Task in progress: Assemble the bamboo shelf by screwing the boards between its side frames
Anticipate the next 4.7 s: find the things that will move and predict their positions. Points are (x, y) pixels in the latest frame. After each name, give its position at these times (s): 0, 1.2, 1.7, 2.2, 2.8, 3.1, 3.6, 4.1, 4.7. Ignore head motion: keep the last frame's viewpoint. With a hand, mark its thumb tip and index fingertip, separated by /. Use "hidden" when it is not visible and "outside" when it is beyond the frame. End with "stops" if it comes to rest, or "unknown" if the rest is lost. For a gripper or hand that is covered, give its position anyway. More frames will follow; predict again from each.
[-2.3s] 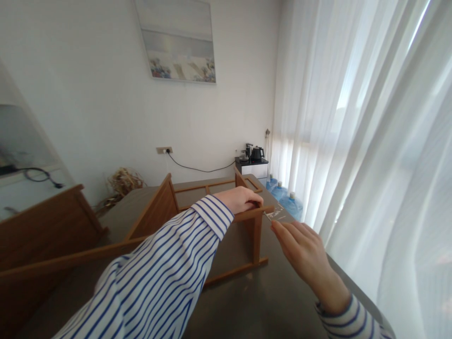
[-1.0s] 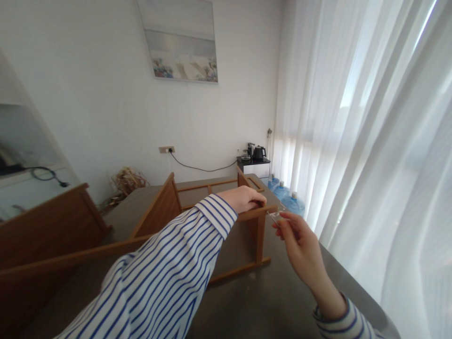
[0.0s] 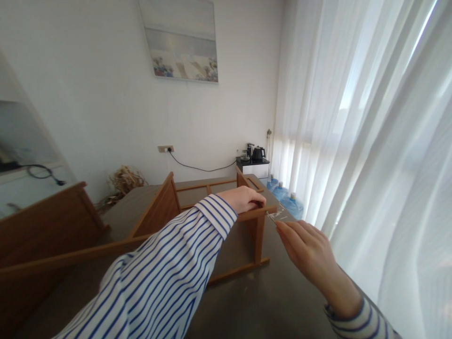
right hand: (283, 236)/(274, 227) (278, 232)/(273, 225) (283, 224)/(278, 219) (282, 233)/(275, 223) (280, 233)/(272, 222) (279, 232)/(274, 222) stops

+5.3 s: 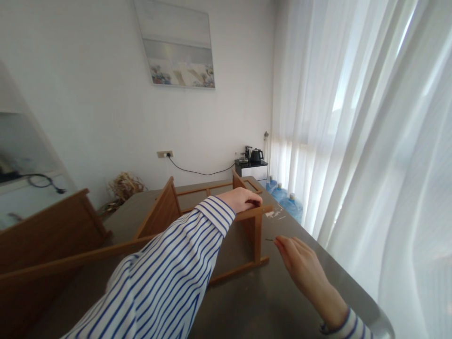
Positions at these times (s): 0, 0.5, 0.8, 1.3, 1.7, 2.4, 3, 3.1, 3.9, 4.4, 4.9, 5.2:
bamboo shelf assembly: (157, 224) (157, 224) (157, 223) (158, 222) (159, 222) (157, 223) (136, 265) (136, 265) (136, 272) (147, 258) (147, 249) (149, 248)
metal hex key: (271, 239) (268, 216) (266, 216) (265, 216) (265, 216) (268, 223) (276, 282) (277, 282) (264, 310) stops
left hand: (254, 207)/(261, 210) (254, 207)/(261, 210) (254, 207)/(261, 209) (254, 207)/(261, 210) (254, 207)/(261, 210) (254, 207)/(261, 210) (222, 269)/(230, 257) (195, 317)/(201, 315) outside/(110, 329) (134, 314)/(135, 307) (133, 308)/(131, 302) (146, 338)/(149, 330)
right hand: (277, 247)/(276, 244) (273, 227)/(271, 221) (272, 228)/(268, 220) (271, 227)/(269, 223) (269, 226)/(268, 223) (276, 229)/(275, 227) (281, 287)/(282, 294) (280, 290)/(280, 295) (255, 252)/(264, 247) (254, 260)/(262, 263) (249, 270)/(250, 267) (257, 285)/(256, 272)

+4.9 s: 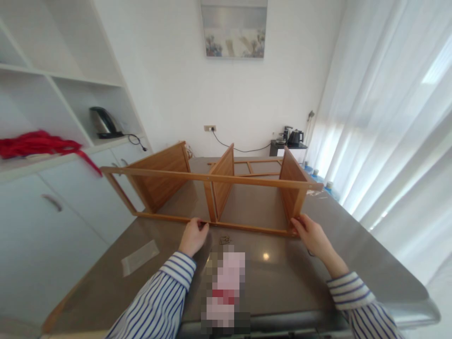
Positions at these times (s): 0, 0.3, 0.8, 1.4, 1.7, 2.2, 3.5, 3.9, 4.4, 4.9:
bamboo shelf assembly: (218, 189) (217, 190) (217, 190) (217, 190) (217, 190) (217, 190) (211, 184) (212, 174) (220, 168) (219, 164)
small screw: hidden hidden hidden hidden (227, 238) (267, 244) (305, 238) (308, 242) (309, 245) (302, 235)
left hand: (207, 224)/(204, 222) (219, 242)/(218, 240) (222, 243)/(224, 244) (220, 243)/(222, 243) (224, 243)/(229, 240) (267, 244)/(268, 246) (266, 223)/(269, 225) (273, 221)/(270, 220) (278, 222)/(264, 217) (275, 220)/(272, 214)
right hand: (294, 222)/(293, 222) (300, 234)/(298, 227) (286, 246)/(282, 239) (283, 252)/(277, 246) (281, 254)/(275, 248) (269, 250)/(264, 242) (311, 233)/(311, 232) (312, 224)/(311, 224) (316, 224)/(316, 226) (308, 221)/(308, 221)

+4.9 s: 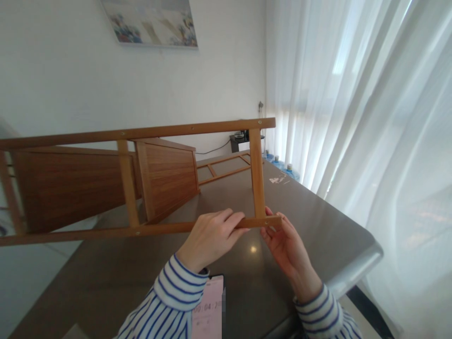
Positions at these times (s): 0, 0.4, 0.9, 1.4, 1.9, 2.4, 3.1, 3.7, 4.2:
small screw: (276, 234) (270, 229) (271, 232) (271, 232) (272, 232) (279, 234) (268, 225) stops
left hand: (246, 229)/(241, 221) (249, 227)/(242, 219) (250, 224)/(242, 222) (252, 221)/(239, 223) (254, 222)/(240, 222) (251, 220)/(240, 222) (247, 220)/(241, 223) (251, 221)/(242, 224) (251, 223)/(238, 225)
right hand: (279, 216)/(278, 216) (277, 218)/(276, 217) (278, 220)/(276, 219) (279, 222)/(277, 218) (280, 223)/(278, 220) (285, 239)/(288, 231) (272, 237)/(267, 228) (274, 230)/(271, 223) (266, 226)/(264, 205)

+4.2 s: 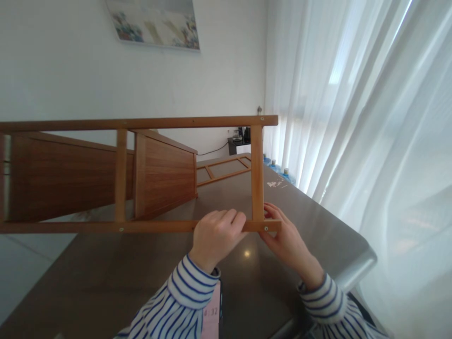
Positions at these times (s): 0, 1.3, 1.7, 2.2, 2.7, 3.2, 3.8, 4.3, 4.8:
bamboo shelf assembly: (160, 173) (175, 140) (179, 142) (162, 136) (148, 134) (154, 158) (146, 163) (140, 165) (136, 163)
small screw: (266, 229) hidden hidden hidden (245, 130) (231, 135) (227, 131) (227, 132) (232, 134)
left hand: (251, 224)/(237, 227) (263, 153)/(267, 136) (256, 148)/(262, 132) (238, 157)/(246, 141) (236, 165)/(229, 127) (241, 181)/(238, 196) (244, 177)/(239, 182) (246, 175)/(240, 179) (239, 158)/(236, 133)
right hand: (265, 229)/(264, 207) (255, 173)/(258, 179) (247, 172)/(253, 179) (235, 190)/(245, 196) (253, 137)/(245, 136) (236, 129)/(236, 148) (246, 146)/(221, 141) (248, 147)/(221, 134) (249, 155)/(234, 131)

